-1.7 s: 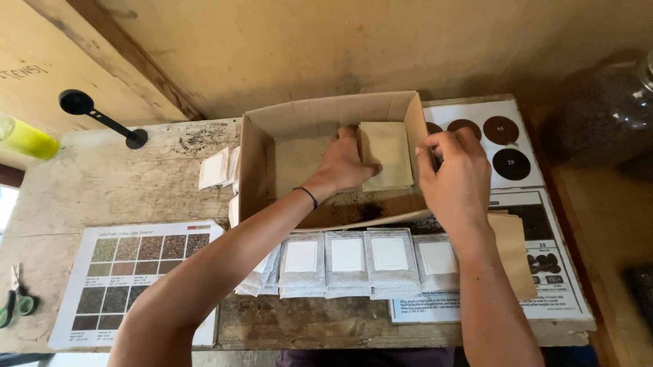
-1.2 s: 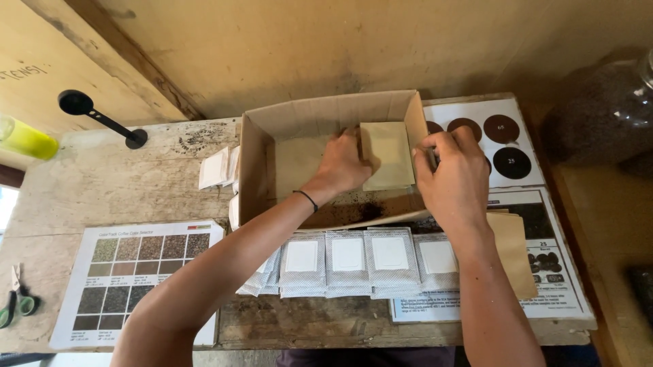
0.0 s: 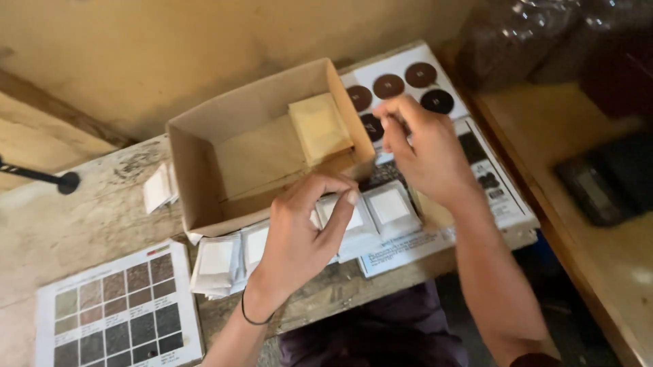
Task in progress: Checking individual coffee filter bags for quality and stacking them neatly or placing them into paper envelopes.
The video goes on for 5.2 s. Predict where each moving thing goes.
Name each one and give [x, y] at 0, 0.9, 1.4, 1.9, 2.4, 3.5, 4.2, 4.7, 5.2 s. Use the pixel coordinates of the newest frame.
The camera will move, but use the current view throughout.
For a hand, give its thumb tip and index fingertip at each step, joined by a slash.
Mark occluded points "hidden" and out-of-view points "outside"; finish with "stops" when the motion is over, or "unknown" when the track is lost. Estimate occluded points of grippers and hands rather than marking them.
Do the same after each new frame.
brown paper envelope: [433, 204] [443, 183] [437, 183] [388, 207] [245, 103] [218, 107] [231, 108] [240, 108] [247, 94]
left hand: [349, 192]/[354, 196] [401, 242]/[405, 237] [381, 245]/[387, 237] [372, 208]/[356, 213] [260, 125]/[237, 157] [241, 107]/[259, 128] [257, 116]/[261, 128] [259, 121]/[261, 139] [243, 112]/[221, 123]
right hand: [387, 123]/[382, 126] [442, 228]/[438, 199] [448, 198]/[445, 199] [402, 166]/[400, 169] [286, 160]/[279, 128] [271, 123]/[261, 114] [275, 117]/[269, 121] [288, 117]/[268, 117] [295, 78]/[300, 80]

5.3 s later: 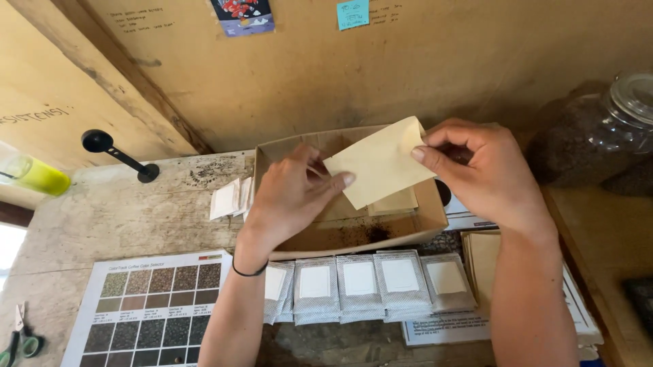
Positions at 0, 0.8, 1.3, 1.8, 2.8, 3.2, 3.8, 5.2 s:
brown paper envelope: [379, 162] [369, 156] [373, 153] [385, 140] [347, 184] [350, 180] [340, 176] [363, 194]
left hand: [356, 180]/[324, 163] [328, 158]/[315, 177] [328, 153]/[316, 176] [334, 144]/[323, 128] [338, 159]/[344, 160] [343, 163]/[363, 160] [330, 161]/[356, 163] [363, 174]/[371, 172]
right hand: [415, 153]/[414, 156] [414, 157]/[413, 149] [413, 158]/[420, 167] [416, 156]/[426, 160] [372, 225]/[353, 224] [376, 229]/[355, 230] [367, 233]/[337, 206] [440, 241]/[442, 238]

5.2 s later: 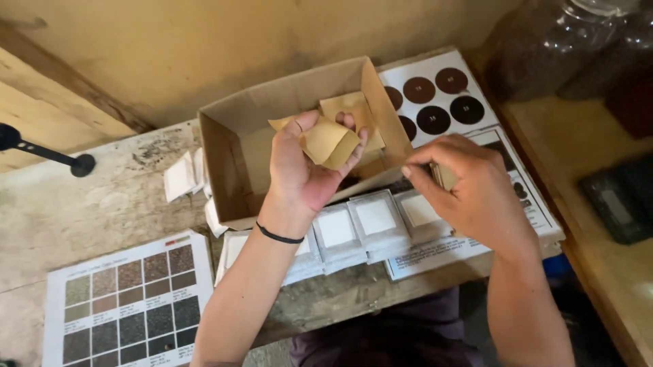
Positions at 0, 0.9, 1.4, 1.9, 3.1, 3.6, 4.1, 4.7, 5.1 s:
brown paper envelope: [321, 140] [339, 149] [334, 147] [325, 145] [310, 135] [256, 109] [240, 99] [244, 100] [254, 97]
white coffee filter bag: [420, 211] [422, 211] [419, 209] [418, 207] [414, 165] [331, 89] [308, 125] [293, 136] [299, 146]
left hand: [318, 118]/[326, 114] [336, 128]/[339, 127] [333, 126]/[335, 125] [324, 124]/[330, 121] [306, 111]/[312, 108] [238, 86]/[262, 78] [222, 75]/[218, 86] [219, 71]/[213, 75] [233, 74]/[230, 66]
right hand: [407, 172]/[409, 169] [430, 233]/[412, 210] [429, 224]/[413, 206] [426, 215]/[422, 207] [416, 172]/[422, 152] [343, 95]/[369, 81] [308, 117]/[302, 89] [294, 116]/[290, 107] [296, 100]/[294, 113]

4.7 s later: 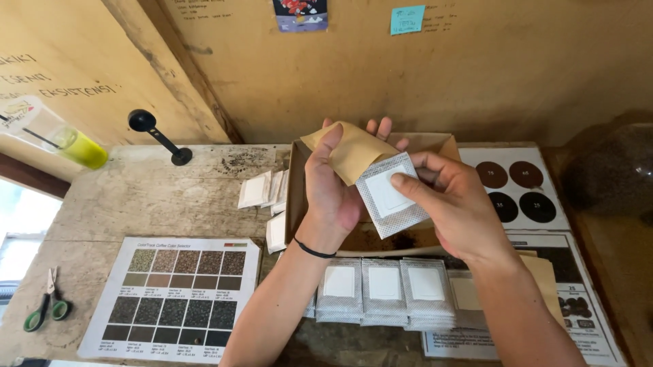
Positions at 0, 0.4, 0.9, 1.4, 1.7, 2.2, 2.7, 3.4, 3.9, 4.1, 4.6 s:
brown paper envelope: [353, 151] [356, 148] [352, 147] [351, 145] [355, 145] [356, 135] [354, 130] [357, 129] [359, 128] [374, 117] [345, 148]
white coffee filter bag: [393, 195] [392, 203] [392, 205] [390, 204] [391, 205] [400, 197] [400, 193] [398, 187] [398, 187] [412, 179] [396, 173]
left hand: [343, 125]/[334, 125] [350, 129]/[342, 118] [338, 123]/[322, 96] [345, 126]/[323, 94] [357, 131]/[332, 93] [363, 135]/[337, 89] [359, 129]/[348, 83] [360, 132]/[385, 103] [363, 132]/[400, 105] [365, 141]/[361, 116] [378, 154]/[381, 147]
right hand: [394, 177]/[390, 167] [398, 164]/[390, 173] [392, 169]/[389, 174] [392, 166]/[411, 170] [398, 171]/[425, 173] [402, 174]/[422, 168] [408, 179]/[430, 167] [404, 175]/[432, 162] [403, 174]/[429, 163] [404, 165]/[440, 156] [390, 173]/[405, 189]

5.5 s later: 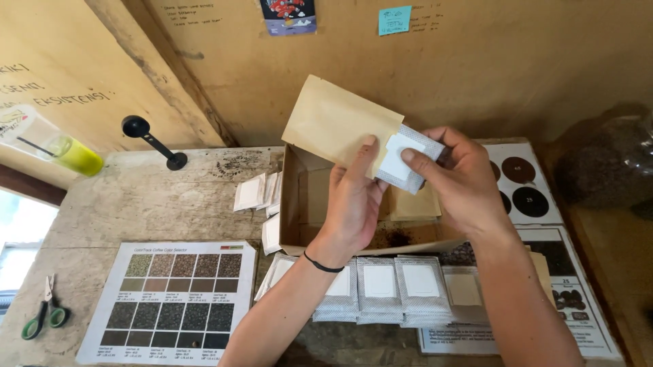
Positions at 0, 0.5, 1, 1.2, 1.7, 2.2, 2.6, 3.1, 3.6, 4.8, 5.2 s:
brown paper envelope: [342, 125] [350, 137] [350, 139] [353, 136] [363, 141] [385, 147] [379, 143] [382, 147] [384, 150] [396, 127] [354, 160]
white coffee filter bag: [408, 159] [421, 159] [420, 159] [421, 159] [431, 155] [458, 142] [449, 143] [441, 149] [441, 152] [458, 131] [366, 189]
left hand: [375, 141]/[376, 130] [373, 141]/[372, 132] [374, 140]/[377, 136] [379, 141]/[382, 136] [390, 149]/[389, 140] [358, 135]/[371, 136] [351, 127]/[364, 133] [354, 131]/[369, 127] [357, 133]/[362, 153] [363, 135]/[343, 115] [334, 131]/[376, 133]
right hand: [404, 150]/[414, 142] [410, 145]/[420, 143] [412, 143]/[418, 143] [411, 142]/[417, 142] [405, 152]/[419, 140] [440, 141]/[447, 122] [452, 147]/[444, 127] [438, 155]/[434, 144] [432, 161]/[431, 150] [440, 141]/[451, 141] [382, 182]/[376, 180]

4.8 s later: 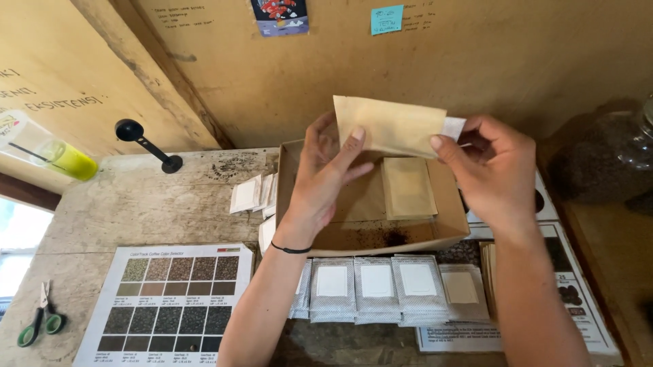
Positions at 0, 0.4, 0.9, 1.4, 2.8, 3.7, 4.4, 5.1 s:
brown paper envelope: [390, 126] [350, 160] [342, 155] [345, 153] [349, 165] [354, 163] [351, 153] [387, 132]
white coffee filter bag: [452, 129] [361, 189] [357, 188] [355, 186] [351, 182] [357, 178] hidden hidden
left hand: [358, 135]/[338, 115] [328, 132]/[371, 132] [323, 129]/[324, 120] [331, 130]/[330, 119] [336, 145]/[343, 146] [342, 143]/[349, 144] [352, 121]/[358, 123] [373, 137]/[384, 142]
right hand: [434, 139]/[445, 139] [377, 181]/[371, 180] [368, 186]/[367, 180] [361, 187]/[371, 181] [365, 179]/[369, 179] [359, 182]/[370, 177] [396, 164]/[415, 187] [391, 168]/[389, 162]

